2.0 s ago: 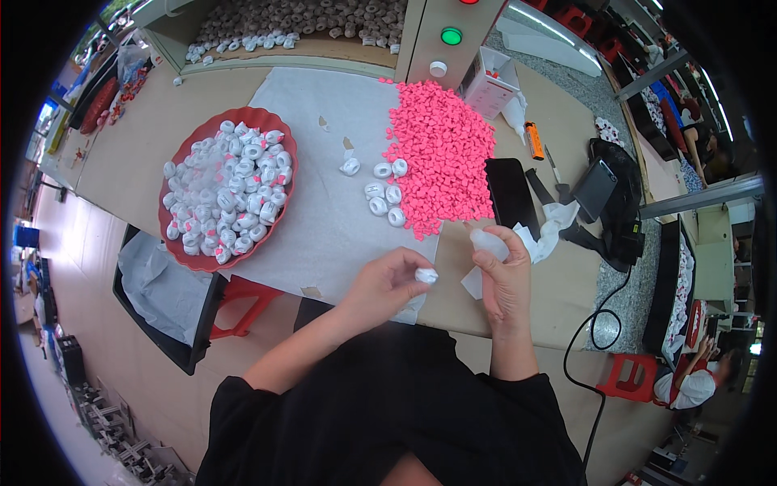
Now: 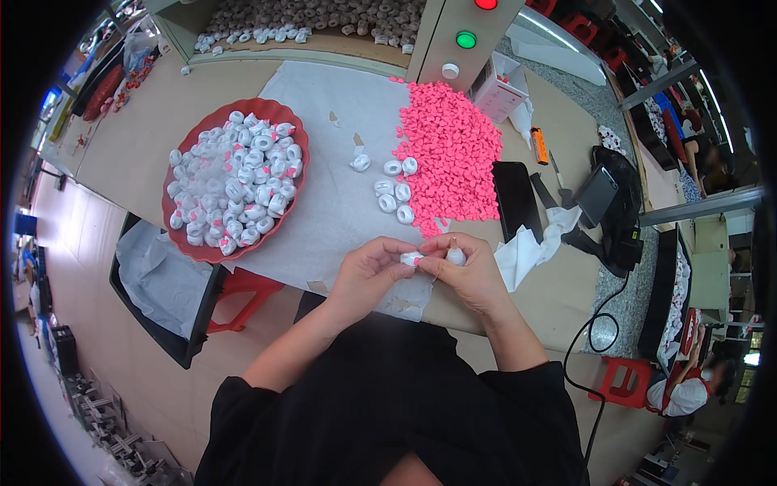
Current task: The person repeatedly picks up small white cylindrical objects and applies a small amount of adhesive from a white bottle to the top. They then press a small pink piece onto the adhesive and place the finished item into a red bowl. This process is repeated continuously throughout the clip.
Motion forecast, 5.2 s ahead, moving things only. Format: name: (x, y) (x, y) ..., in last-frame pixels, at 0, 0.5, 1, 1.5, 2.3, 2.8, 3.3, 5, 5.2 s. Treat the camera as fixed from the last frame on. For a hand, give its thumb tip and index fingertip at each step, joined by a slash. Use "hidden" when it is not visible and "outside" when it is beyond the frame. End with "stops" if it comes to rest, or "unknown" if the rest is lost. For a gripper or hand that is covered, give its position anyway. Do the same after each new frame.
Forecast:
white glue bottle: (456, 255) (456, 259) (451, 267) (452, 268) (457, 269) (451, 264) (454, 272) (451, 265) (456, 264)
right hand: (423, 261)/(424, 251) (421, 263)/(421, 255) (419, 265)/(418, 254) (419, 268)/(418, 259) (422, 275)/(425, 267) (418, 273)/(423, 264) (420, 273)/(422, 263) (422, 264)/(422, 255) (426, 264)/(426, 254)

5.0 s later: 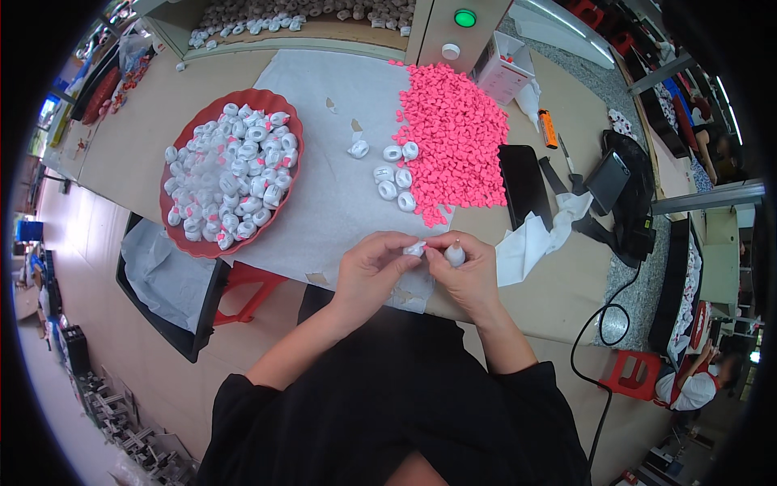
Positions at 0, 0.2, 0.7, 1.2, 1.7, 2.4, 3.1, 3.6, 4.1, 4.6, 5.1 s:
white glue bottle: (455, 254) (461, 253) (460, 249) (457, 249) (448, 265) (452, 259) (451, 261) (464, 246) (458, 255) (454, 261) (449, 271)
left hand: (410, 260)/(414, 241) (409, 260)/(412, 240) (412, 263)/(415, 242) (412, 255)/(419, 237) (408, 250)/(416, 236) (411, 250)/(421, 232) (413, 250)/(423, 234) (412, 240)/(422, 234) (415, 249)/(424, 228) (415, 250)/(423, 230) (413, 257)/(422, 237)

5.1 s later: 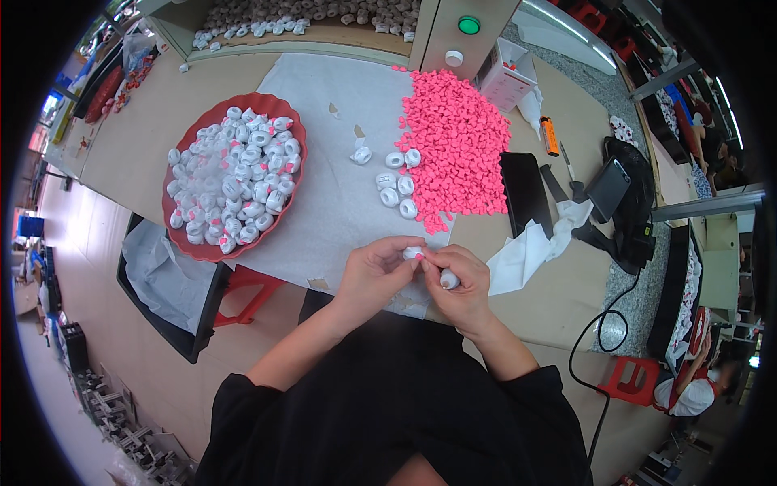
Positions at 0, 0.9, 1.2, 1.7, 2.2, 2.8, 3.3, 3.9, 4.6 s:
white glue bottle: (449, 278) (494, 256) (477, 239) (494, 242) (474, 258) stops
small white cylindrical piece: (413, 253) (258, 189) hidden hidden hidden hidden hidden hidden hidden
small white cylindrical piece: (408, 209) (408, 209) (406, 217) (403, 230) (408, 239) stops
left hand: (414, 264)/(423, 244) (272, 194)/(257, 170) (399, 221)/(416, 199) (403, 241)/(407, 221) (412, 252)/(413, 228) stops
right hand: (427, 266)/(425, 255) (473, 241)/(477, 224) (489, 228)/(481, 217) (492, 244)/(497, 225) (465, 262)/(477, 246) (459, 263)/(473, 248) stops

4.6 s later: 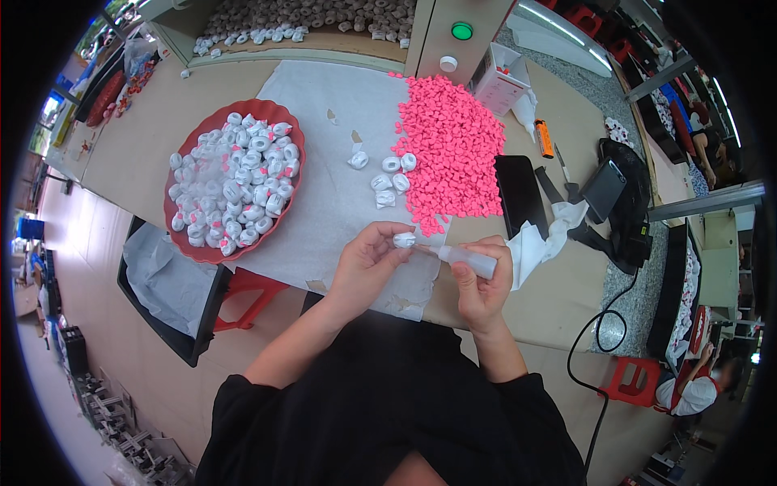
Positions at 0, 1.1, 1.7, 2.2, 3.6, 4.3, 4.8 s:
white glue bottle: (467, 260) (491, 233) (462, 233) (479, 238) (449, 263) (443, 272) (452, 256)
right hand: (453, 264)/(471, 249) (487, 233)/(489, 207) (453, 237)/(449, 224) (451, 239)/(454, 231) (418, 260)/(417, 253) (418, 262)/(419, 253) (426, 250)/(420, 247)

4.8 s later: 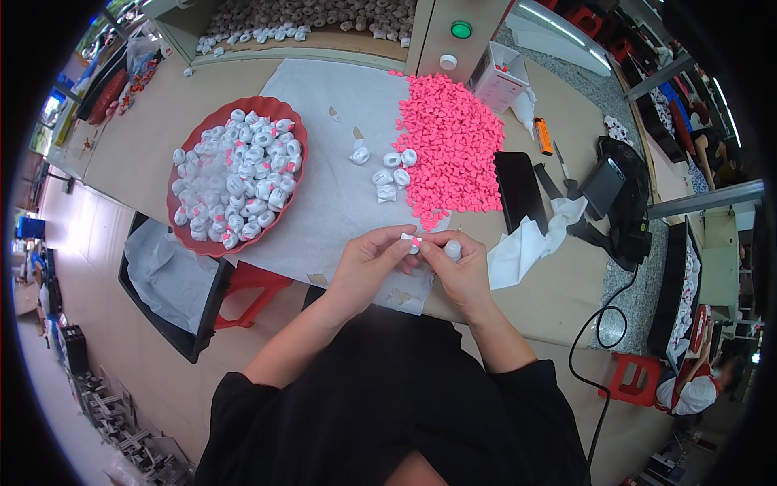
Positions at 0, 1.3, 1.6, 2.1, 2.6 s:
white glue bottle: (453, 250) (447, 260) (462, 250) (456, 237) (494, 227)
small white cylindrical piece: (412, 243) (407, 243) (394, 229) hidden hidden
small white cylindrical piece: (386, 193) (386, 193) (386, 193) (392, 210) (397, 227)
tiny pink piece: (416, 242) (415, 245) (404, 229) hidden hidden
left hand: (408, 245)/(418, 231) (412, 251)/(420, 232) (391, 236)/(390, 212) (388, 202)/(392, 181) (403, 235)/(408, 213)
right hand: (427, 244)/(421, 241) (423, 252)/(420, 245) (434, 244)/(436, 230) (453, 236)/(451, 219) (500, 231)/(497, 213)

